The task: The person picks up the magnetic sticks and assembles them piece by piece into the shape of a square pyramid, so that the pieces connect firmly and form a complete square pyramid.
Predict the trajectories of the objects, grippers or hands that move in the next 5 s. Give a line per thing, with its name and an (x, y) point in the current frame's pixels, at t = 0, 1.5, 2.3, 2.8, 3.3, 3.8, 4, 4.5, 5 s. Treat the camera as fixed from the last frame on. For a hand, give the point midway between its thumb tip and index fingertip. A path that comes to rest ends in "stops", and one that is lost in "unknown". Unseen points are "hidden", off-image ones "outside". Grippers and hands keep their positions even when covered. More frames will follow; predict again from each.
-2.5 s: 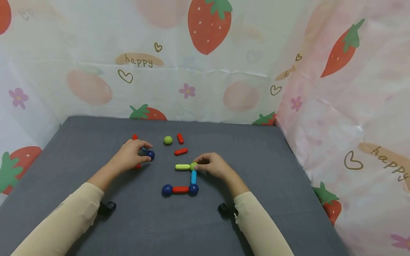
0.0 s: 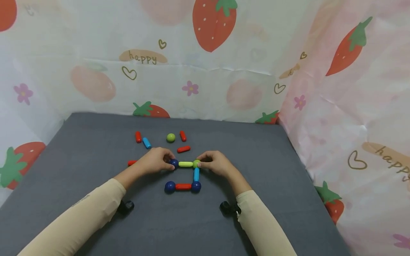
red magnetic stick: (184, 149) (184, 149) (185, 149) (183, 144) (175, 150) (176, 163) (177, 165) (179, 170) (180, 172)
left hand: (175, 161) (182, 147) (184, 148) (182, 145) (174, 150) (175, 164) (176, 165) (178, 170) (179, 172)

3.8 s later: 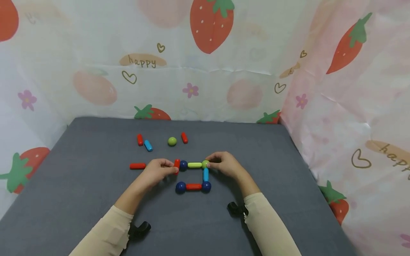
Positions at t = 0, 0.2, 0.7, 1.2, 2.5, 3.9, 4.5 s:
red magnetic stick: (177, 165) (178, 167) (180, 172) (182, 174) stops
left hand: (176, 166) (177, 167) (180, 172) (181, 174) (181, 175) (142, 159) (145, 164)

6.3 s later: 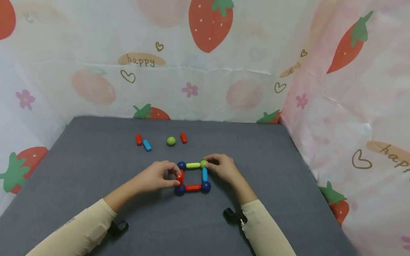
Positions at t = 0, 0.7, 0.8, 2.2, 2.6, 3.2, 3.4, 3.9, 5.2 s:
dark blue magnetic ball: (181, 166) (181, 166) (181, 166) (182, 166) (182, 166) (180, 171) (182, 175) (187, 181) (186, 182)
red magnetic stick: (182, 174) (182, 174) (182, 174) (181, 173) (182, 174) (187, 182) (193, 182) (199, 184) (198, 183)
red magnetic stick: (179, 180) (181, 181) (180, 181) (181, 182) (181, 182) (197, 184) (205, 180) (212, 179) (212, 178)
left hand: (180, 177) (181, 179) (181, 179) (182, 163) (182, 163) (181, 169) (182, 172) (185, 177) (186, 137)
right hand: (202, 159) (202, 159) (202, 159) (206, 161) (205, 179) (209, 169) (209, 163) (208, 160) (209, 159)

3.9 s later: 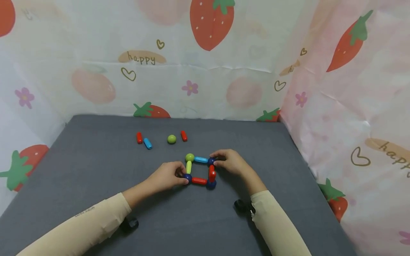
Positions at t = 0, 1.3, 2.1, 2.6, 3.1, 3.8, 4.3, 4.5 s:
red magnetic stick: (184, 136) (185, 136) (190, 134) (190, 133) (187, 142) (187, 162) (188, 172) (189, 172)
left hand: (186, 175) (186, 135) (190, 136) (191, 136) (188, 143) (188, 160) (189, 169) (189, 170)

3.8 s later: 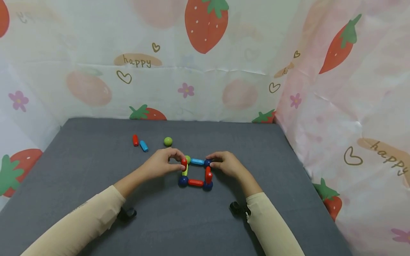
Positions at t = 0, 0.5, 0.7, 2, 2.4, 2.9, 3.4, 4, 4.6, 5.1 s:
dark blue magnetic ball: (183, 181) (183, 181) (183, 181) (183, 185) (185, 186) (185, 187) (185, 187) (197, 188) (202, 188) (204, 189)
red magnetic stick: (196, 183) (196, 183) (196, 183) (196, 183) (198, 184) (198, 184) (198, 184) (205, 177) (204, 173) (204, 173)
red magnetic stick: (209, 177) (209, 177) (209, 177) (210, 176) (211, 175) (212, 175) (211, 175) (210, 163) (206, 160) (205, 161)
red magnetic stick: (184, 164) (185, 174) (185, 174) (185, 176) (186, 177) (187, 178) (187, 178) (200, 180) (203, 179) (205, 180)
left hand: (184, 162) (186, 171) (185, 172) (183, 158) (182, 160) (182, 160) (181, 161) (177, 171) (176, 179) (177, 183)
right hand: (205, 159) (205, 159) (204, 159) (202, 157) (202, 157) (211, 163) (207, 176) (206, 165) (201, 161) (200, 161)

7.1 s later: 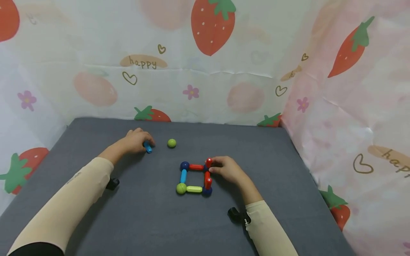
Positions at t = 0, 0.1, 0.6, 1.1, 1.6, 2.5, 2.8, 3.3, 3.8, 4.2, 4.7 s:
light blue magnetic stick: (148, 147) (148, 147) (151, 148) (159, 147) (167, 159) (180, 180) stops
left hand: (153, 145) (153, 146) (153, 147) (161, 148) (169, 159) (182, 177) (182, 179) (183, 180) (182, 180) (179, 166) (185, 162)

